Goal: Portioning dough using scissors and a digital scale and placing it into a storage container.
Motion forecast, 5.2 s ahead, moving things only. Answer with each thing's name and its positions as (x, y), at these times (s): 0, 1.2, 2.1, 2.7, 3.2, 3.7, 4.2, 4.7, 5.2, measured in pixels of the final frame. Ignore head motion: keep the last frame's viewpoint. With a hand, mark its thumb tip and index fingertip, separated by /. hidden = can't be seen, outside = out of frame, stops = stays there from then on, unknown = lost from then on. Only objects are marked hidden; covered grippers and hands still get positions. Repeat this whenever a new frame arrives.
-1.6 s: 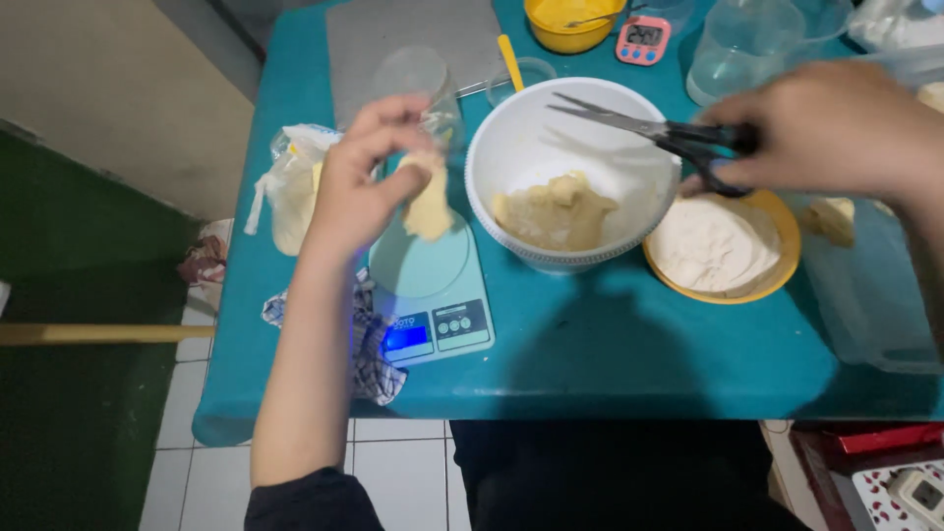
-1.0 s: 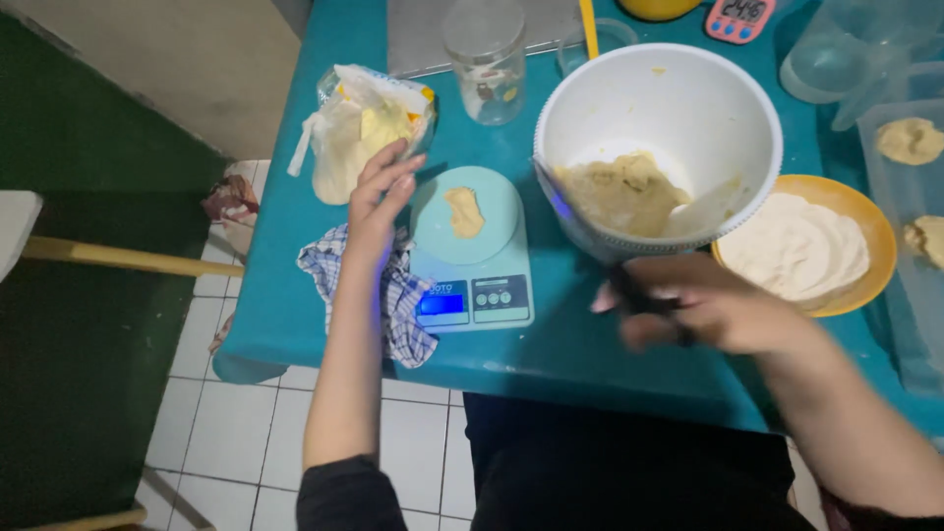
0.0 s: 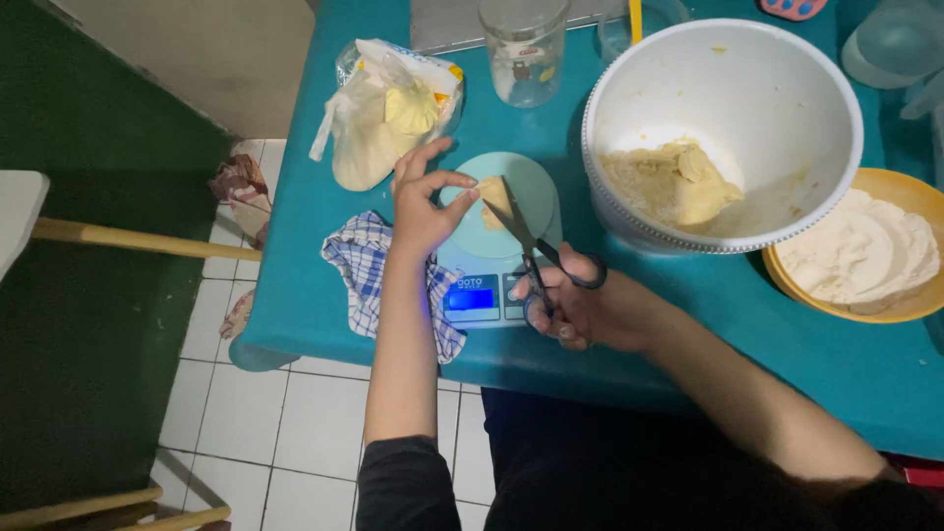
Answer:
black-handled scissors: (529, 245) (569, 296) (566, 260) (517, 217) (519, 226) (538, 239) (556, 290) (577, 280) (558, 260)
small dough portion: (494, 202) (510, 196) (506, 200) (497, 198) (503, 207) (514, 204) stops
left hand: (475, 197)/(468, 184) (759, 163)/(709, 120) (491, 189)/(486, 181) (468, 158)/(474, 174) (488, 181)/(469, 169) (493, 194)/(488, 186) (688, 143)/(678, 133) (684, 129)/(682, 79) (464, 153)/(468, 166)
right hand: (571, 239)/(524, 298) (589, 314)/(560, 340) (600, 265)/(559, 302) (562, 196)/(507, 253) (563, 211)/(514, 266) (590, 231)/(530, 292) (583, 293)/(548, 335) (607, 290)/(568, 329) (585, 263)/(550, 306)

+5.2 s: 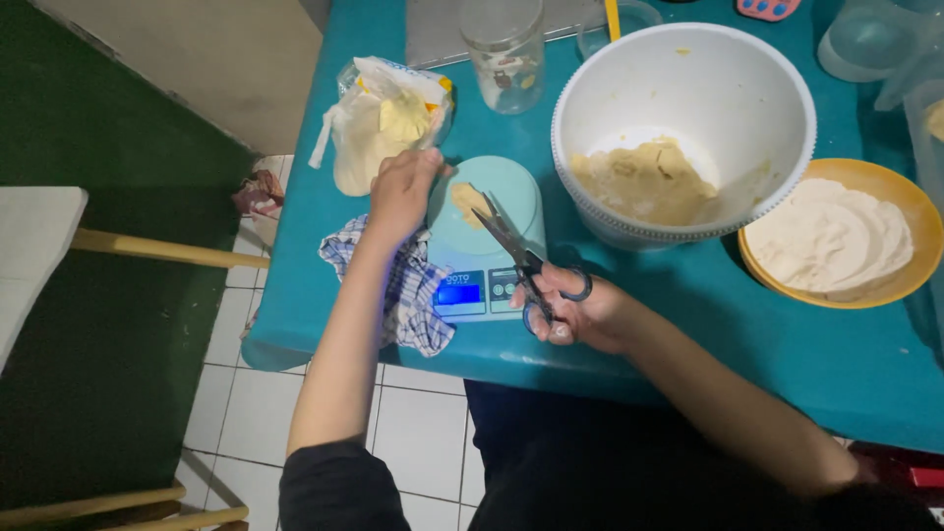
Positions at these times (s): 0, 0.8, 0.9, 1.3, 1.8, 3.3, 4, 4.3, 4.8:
black-handled scissors: (524, 260) (493, 228) (508, 235) (556, 275) (586, 277) (594, 293) stops
small dough portion: (469, 204) (462, 202) (470, 199) (470, 199) (470, 199) (465, 193) (476, 216) (480, 226) (485, 225)
left hand: (437, 163)/(443, 175) (441, 159)/(442, 168) (457, 143)/(466, 156) (646, 154)/(641, 125) (657, 95)/(643, 90) (455, 177)/(435, 140) (459, 187)/(472, 191) (454, 192)/(464, 180) (474, 216)/(463, 193)
right hand: (548, 261)/(519, 304) (523, 217)/(492, 262) (545, 224)/(505, 276) (587, 274)/(549, 319) (620, 290)/(583, 322) (625, 316)/(586, 335) (616, 319)/(582, 340) stops

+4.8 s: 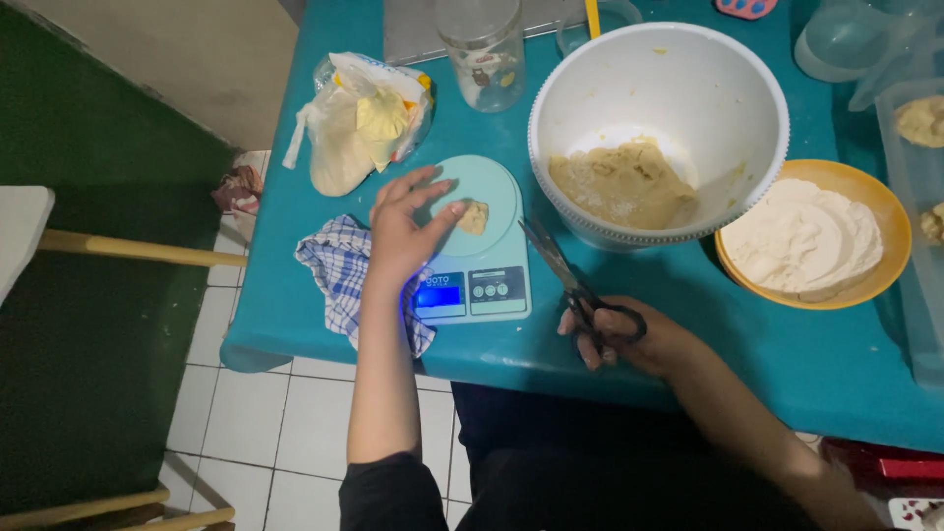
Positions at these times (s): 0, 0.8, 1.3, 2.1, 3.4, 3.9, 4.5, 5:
black-handled scissors: (574, 288) (710, 317) outside outside hidden (783, 150) (697, 140) (659, 127)
small dough portion: (472, 217) (556, 250) (921, 338) outside outside stops
elongated dough portion: hidden hidden hidden hidden hidden hidden (614, 141) (598, 90)
left hand: (461, 208)/(450, 184) (544, 247)/(532, 239) (742, 343)/(673, 160) (711, 249)/(689, 168) (618, 225)/(631, 167) (617, 184)/(629, 159) (613, 156)/(620, 137) (604, 102)/(608, 43)
right hand: (604, 310)/(568, 331) (617, 339)/(647, 290) outside outside outside (866, 189)/(847, 99) (753, 151)/(745, 117) (714, 155)/(700, 117)

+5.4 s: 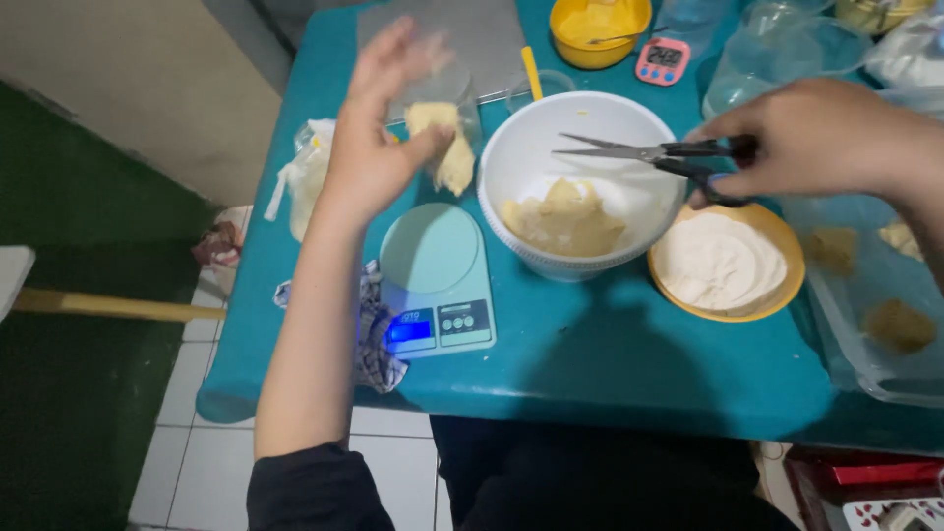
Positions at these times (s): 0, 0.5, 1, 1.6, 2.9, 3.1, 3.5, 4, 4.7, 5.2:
black-handled scissors: (656, 153) (578, 284) (469, 274) (429, 254) (480, 274) (457, 276) (443, 254) (478, 300) (496, 281) (467, 280)
elongated dough portion: (445, 145) (416, 248) (416, 248) (423, 246) (426, 247) (426, 247) (422, 244) (417, 247) (417, 247) (424, 253)
left hand: (449, 138)/(422, 66) (392, 225)/(410, 207) (413, 241)/(397, 229) (409, 231)/(404, 231) (418, 225)/(411, 208) (419, 229)/(414, 215) (419, 215)/(411, 218) (587, 190)/(583, 126) (429, 198)/(421, 180) (427, 230)/(419, 228)
right hand: (717, 199)/(700, 147) (610, 334)/(576, 304) (516, 257)/(467, 323) (466, 244)/(427, 295) (533, 267)/(479, 323) (508, 265)/(459, 322) (500, 235)/(433, 297) (510, 277)/(469, 330) (550, 279)/(499, 327) (517, 266)/(466, 324)

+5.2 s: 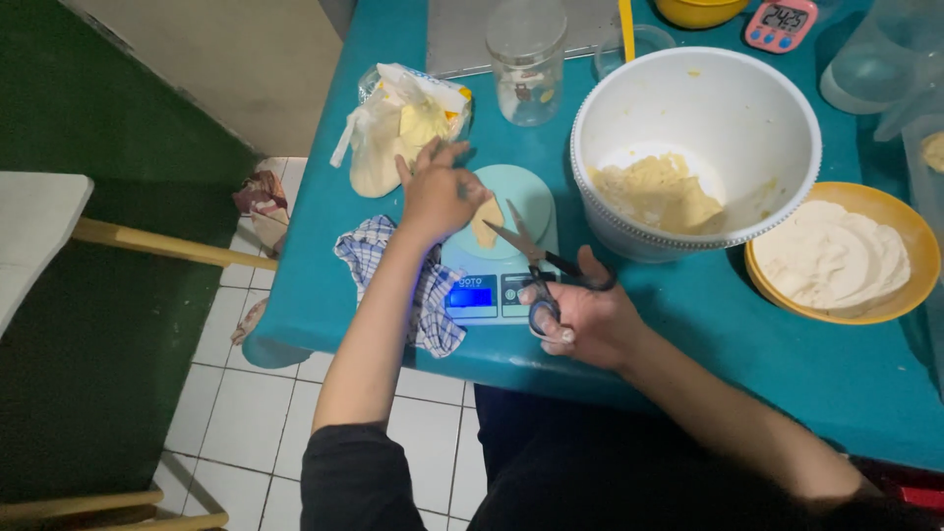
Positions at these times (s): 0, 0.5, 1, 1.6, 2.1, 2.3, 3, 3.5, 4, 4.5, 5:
black-handled scissors: (535, 255) (525, 233) (561, 286) (561, 259) (579, 291) (638, 272) outside outside outside (801, 213) (686, 180)
elongated dough portion: (487, 221) (490, 213) (490, 213) (489, 216) (488, 205) (535, 190) outside outside outside outside hidden
left hand: (490, 197)/(481, 194) (492, 161)/(485, 171) (723, 195)/(701, 160) (493, 184)/(485, 181) (491, 217)/(476, 206) (524, 208)/(514, 203) (741, 227)/(745, 131) (707, 197)/(690, 139) (638, 205)/(649, 157) (619, 224)/(634, 189) (624, 192)/(639, 169)
right hand: (593, 245)/(529, 302) (564, 233)/(524, 276) (595, 271)/(546, 319) (616, 263)/(557, 308) (627, 334)/(572, 341) (628, 355)/(616, 315) outside outside unknown

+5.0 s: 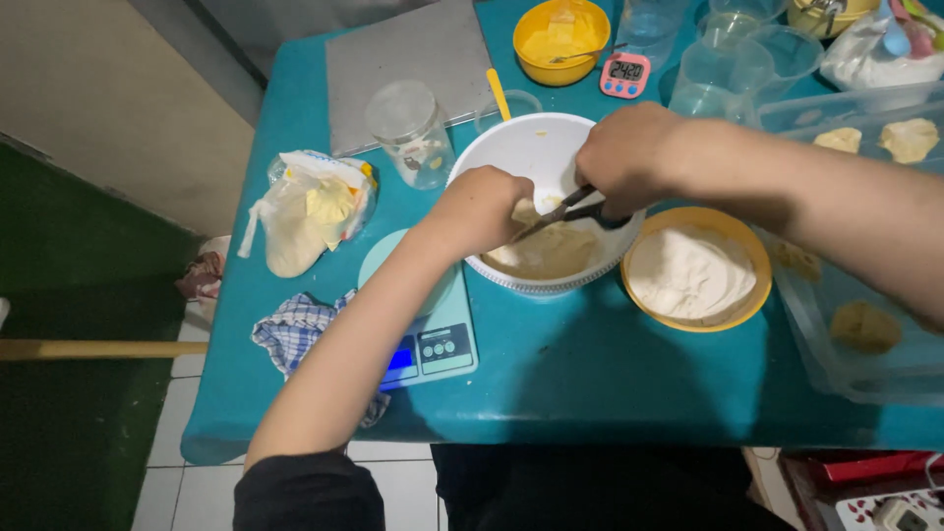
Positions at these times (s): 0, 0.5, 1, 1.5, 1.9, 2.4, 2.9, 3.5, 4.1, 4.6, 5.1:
black-handled scissors: (561, 212) (563, 190) (629, 221) (489, 314) (437, 284) (407, 275) (420, 285) (465, 295) (445, 292) (419, 274) (456, 318)
rounded dough portion: (522, 211) (470, 141) (396, 257) (391, 257) (391, 257) (392, 263) (395, 278) (399, 269) (403, 261) (392, 263) (394, 265)
left hand: (516, 229)/(525, 207) (489, 172)/(463, 76) (407, 246)/(390, 199) (361, 235)/(359, 195) (392, 250)/(374, 235) (386, 250)/(379, 251) (414, 213)/(407, 190) (497, 186)/(483, 148) (406, 252)/(400, 240) (393, 231)/(385, 232) (588, 220)/(563, 173)
right hand: (619, 225)/(606, 195) (609, 214)/(602, 181) (702, 266)/(670, 217) (511, 356)/(504, 348) (482, 266)/(444, 330) (449, 253)/(407, 316) (454, 274)/(423, 312) (509, 287)/(467, 333) (494, 280)/(449, 334) (455, 265)/(422, 308) (481, 287)/(445, 323)

